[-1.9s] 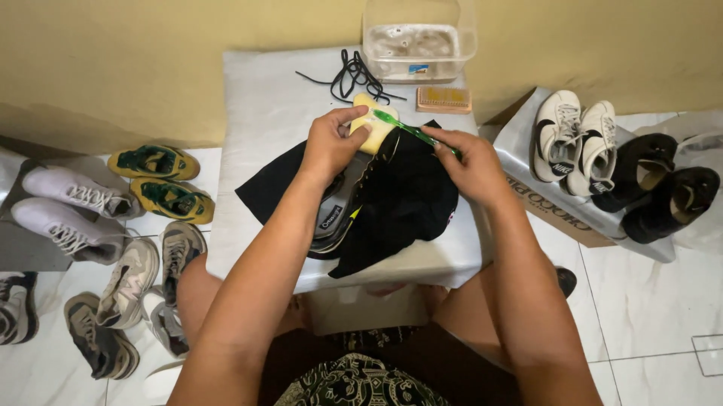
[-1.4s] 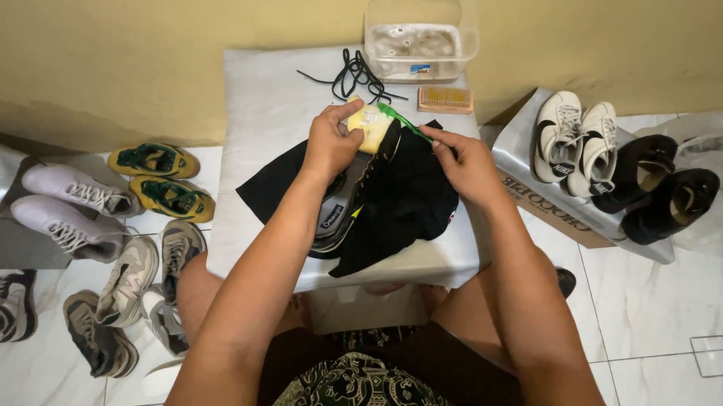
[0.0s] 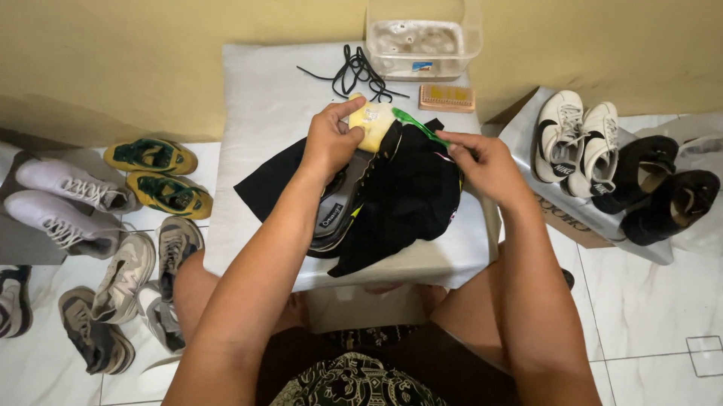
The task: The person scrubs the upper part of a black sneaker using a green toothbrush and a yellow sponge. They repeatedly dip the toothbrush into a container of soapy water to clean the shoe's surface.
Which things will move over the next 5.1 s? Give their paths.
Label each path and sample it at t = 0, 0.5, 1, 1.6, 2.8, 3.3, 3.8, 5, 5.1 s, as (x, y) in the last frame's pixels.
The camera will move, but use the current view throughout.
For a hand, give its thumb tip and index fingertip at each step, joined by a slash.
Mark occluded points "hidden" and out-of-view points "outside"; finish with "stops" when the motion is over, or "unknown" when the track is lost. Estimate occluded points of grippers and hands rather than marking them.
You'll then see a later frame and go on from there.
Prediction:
right hand: (454, 150)/(438, 135) (447, 148)/(430, 135) (436, 145)/(419, 129) (442, 147)/(424, 134) (442, 152)/(426, 139) (438, 147)/(423, 134) (438, 145)/(423, 132) (448, 150)/(433, 138) (439, 140)/(425, 127)

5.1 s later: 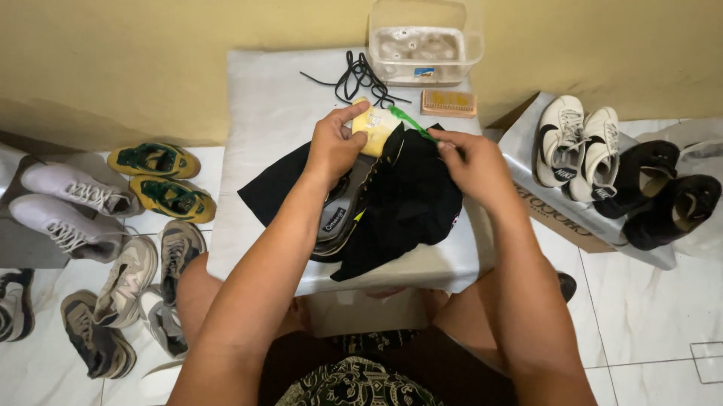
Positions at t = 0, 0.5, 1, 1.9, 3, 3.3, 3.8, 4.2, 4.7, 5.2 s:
right hand: (443, 144)/(428, 132) (446, 150)/(430, 138) (443, 153)/(428, 140) (440, 160)/(426, 149) (430, 148)/(417, 137) (434, 153)/(421, 141) (437, 155)/(425, 144) (435, 146)/(424, 136) (442, 154)/(430, 142) (447, 151)/(433, 139)

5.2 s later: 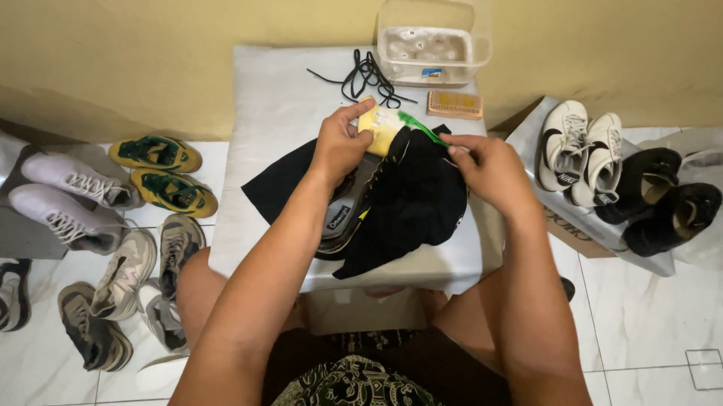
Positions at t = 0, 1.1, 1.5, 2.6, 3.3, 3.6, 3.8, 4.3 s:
green toothbrush: (433, 134) (416, 123) (423, 132) (412, 132) (428, 148) (410, 128) (427, 143) (427, 139)
right hand: (455, 152)/(441, 140) (435, 141)/(425, 128) (441, 149)/(429, 136) (429, 145)/(417, 133) (450, 160)/(436, 148) (429, 142)/(415, 130) (448, 160)/(437, 149) (446, 155)/(436, 144)

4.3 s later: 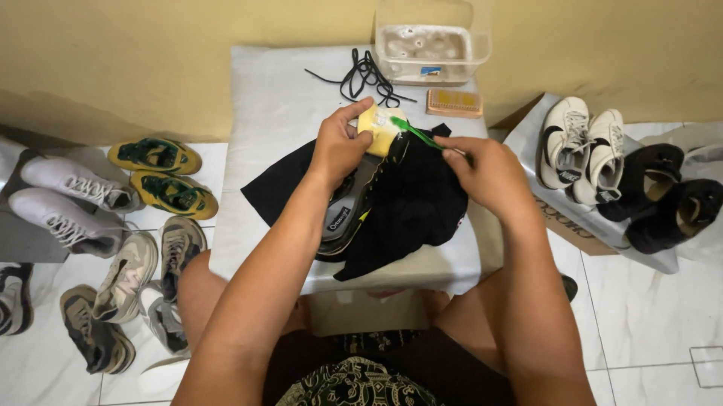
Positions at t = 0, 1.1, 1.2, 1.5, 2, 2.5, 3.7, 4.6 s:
green toothbrush: (427, 139) (429, 136) (425, 132) (423, 136) (467, 55) (449, 43) (419, 140) (415, 140)
right hand: (446, 155)/(436, 144) (452, 154)/(439, 143) (448, 150)/(436, 138) (439, 149)/(430, 140) (482, 82)/(475, 59) (474, 41)/(464, 47) (439, 159)/(428, 145) (435, 154)/(423, 143)

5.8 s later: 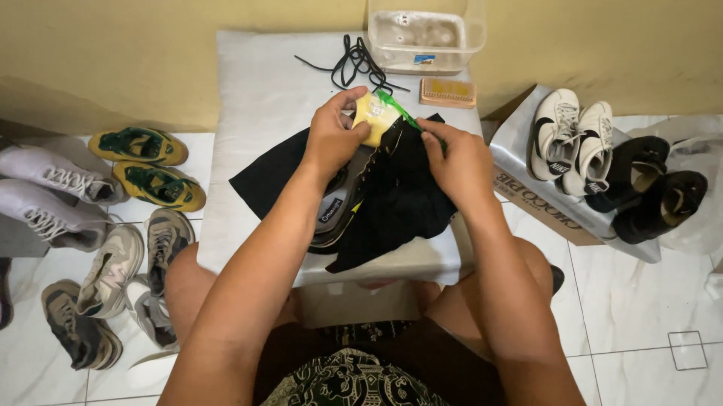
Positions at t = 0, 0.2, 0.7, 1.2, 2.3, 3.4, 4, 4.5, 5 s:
green toothbrush: (410, 120) (417, 128) (422, 132) (422, 131) (411, 122) (403, 152) (410, 135) (403, 147) (410, 136)
left hand: (364, 126)/(363, 92) (365, 127)/(362, 92) (364, 126)/(362, 91) (366, 126)/(362, 92) (358, 122)/(359, 89) (355, 120)/(357, 94) stops
right hand: (429, 136)/(418, 124) (436, 144)/(426, 134) (443, 148)/(432, 137) (442, 146)/(431, 135) (430, 141)/(420, 127) (426, 162)/(418, 152) (432, 148)/(422, 136) (427, 159)/(418, 147) (431, 149)/(421, 138)

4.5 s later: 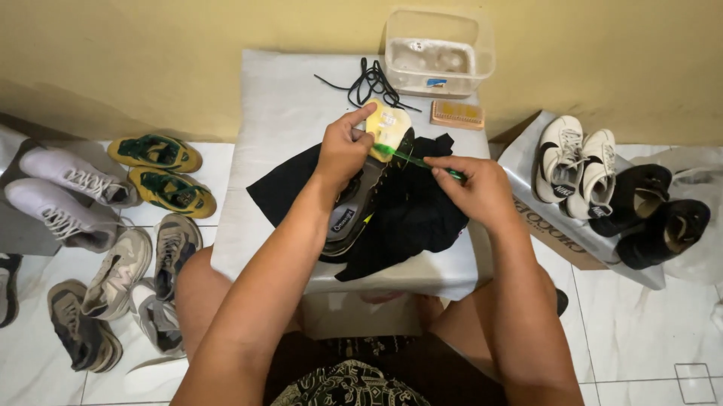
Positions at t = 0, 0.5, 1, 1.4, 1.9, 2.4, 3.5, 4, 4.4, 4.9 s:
green toothbrush: (416, 161) (422, 152) (419, 149) (418, 155) (428, 142) (436, 128) (434, 129) (425, 142) (431, 133) (424, 137)
left hand: (368, 138)/(371, 107) (365, 136)/(371, 108) (364, 132)/(371, 107) (365, 129)/(371, 105) (372, 129)/(379, 105) (379, 131)/(386, 110) stops
right hand: (438, 174)/(430, 162) (442, 164)/(433, 154) (440, 164)/(431, 153) (438, 172)/(429, 160) (454, 151)/(448, 142) (446, 117)/(454, 119) (442, 119)/(453, 123) (433, 133)/(444, 133) (440, 124)/(450, 128) (432, 129)/(443, 132)

